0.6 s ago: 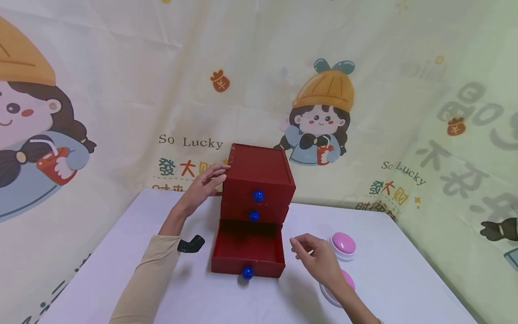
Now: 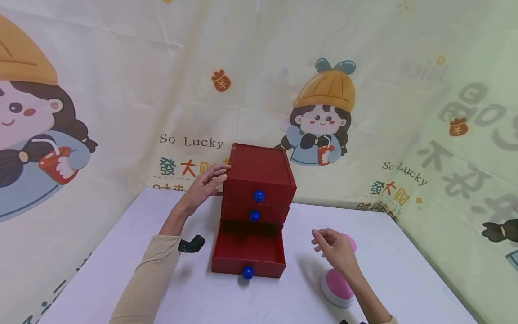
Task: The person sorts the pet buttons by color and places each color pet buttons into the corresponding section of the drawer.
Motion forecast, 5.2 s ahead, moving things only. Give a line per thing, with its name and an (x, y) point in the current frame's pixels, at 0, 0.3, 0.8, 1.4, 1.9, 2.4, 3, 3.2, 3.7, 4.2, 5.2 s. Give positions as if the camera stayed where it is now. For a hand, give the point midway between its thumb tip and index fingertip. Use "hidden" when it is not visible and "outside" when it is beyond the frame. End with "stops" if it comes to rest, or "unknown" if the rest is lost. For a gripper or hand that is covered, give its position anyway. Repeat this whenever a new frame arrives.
pink pet button with white base: (348, 243) (348, 243) (348, 243) (342, 244) (341, 245) (342, 245) (339, 238) (335, 238) (326, 239) (312, 239) (283, 240)
right hand: (313, 237) (321, 236) (331, 239) (336, 243) (339, 246) (340, 244) (336, 238) (332, 239) (322, 240) (308, 242) (280, 242)

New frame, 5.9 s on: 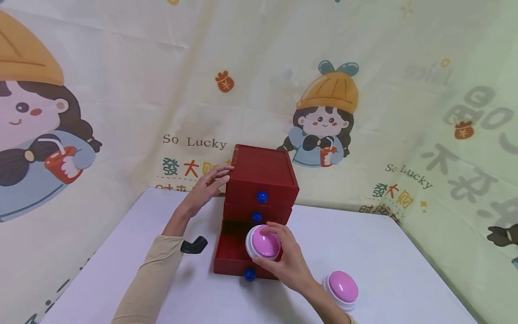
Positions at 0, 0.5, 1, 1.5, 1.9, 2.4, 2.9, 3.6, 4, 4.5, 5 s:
pink pet button with white base: (263, 243) (249, 242) (241, 241) (235, 245) (233, 252) stops
right hand: (256, 247) (243, 242) (235, 241) (230, 246) (229, 249) (233, 247) (251, 247) (286, 248) (298, 252) (309, 271) (322, 274)

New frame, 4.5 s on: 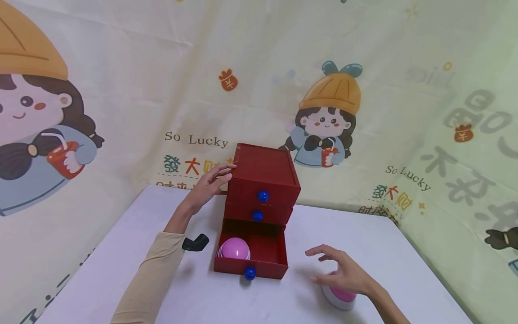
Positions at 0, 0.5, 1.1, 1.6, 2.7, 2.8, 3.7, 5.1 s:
pink pet button with white base: (340, 292) (340, 292) (338, 286) (336, 287) (335, 274) (334, 272) (321, 252) (284, 242)
right hand: (311, 271) (323, 274) (324, 287) (326, 291) (325, 278) (325, 275) (312, 253) (272, 244)

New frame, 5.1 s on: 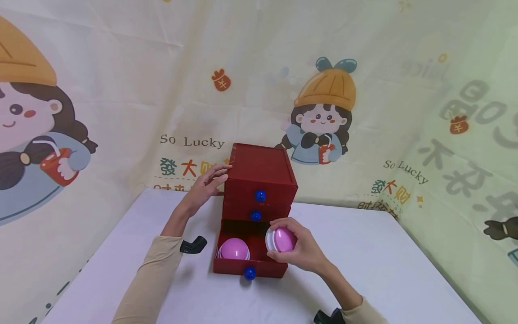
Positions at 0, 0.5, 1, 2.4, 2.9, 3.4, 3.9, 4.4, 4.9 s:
red drawer with blue knob: (251, 254) (251, 254) (251, 254) (251, 254) (251, 254) (250, 254) (249, 254) (249, 249) (251, 238)
pink pet button with white base: (234, 251) (234, 251) (234, 251) (234, 251) (234, 251) (234, 251) (234, 251) (233, 245) (236, 231)
pink pet button with white base: (281, 241) (270, 241) (264, 244) (265, 250) (265, 250) (265, 250) (265, 250) (265, 245) (264, 233)
right hand: (270, 244) (259, 246) (254, 248) (254, 268) (253, 284) (252, 282) (249, 281) (250, 274) (252, 256)

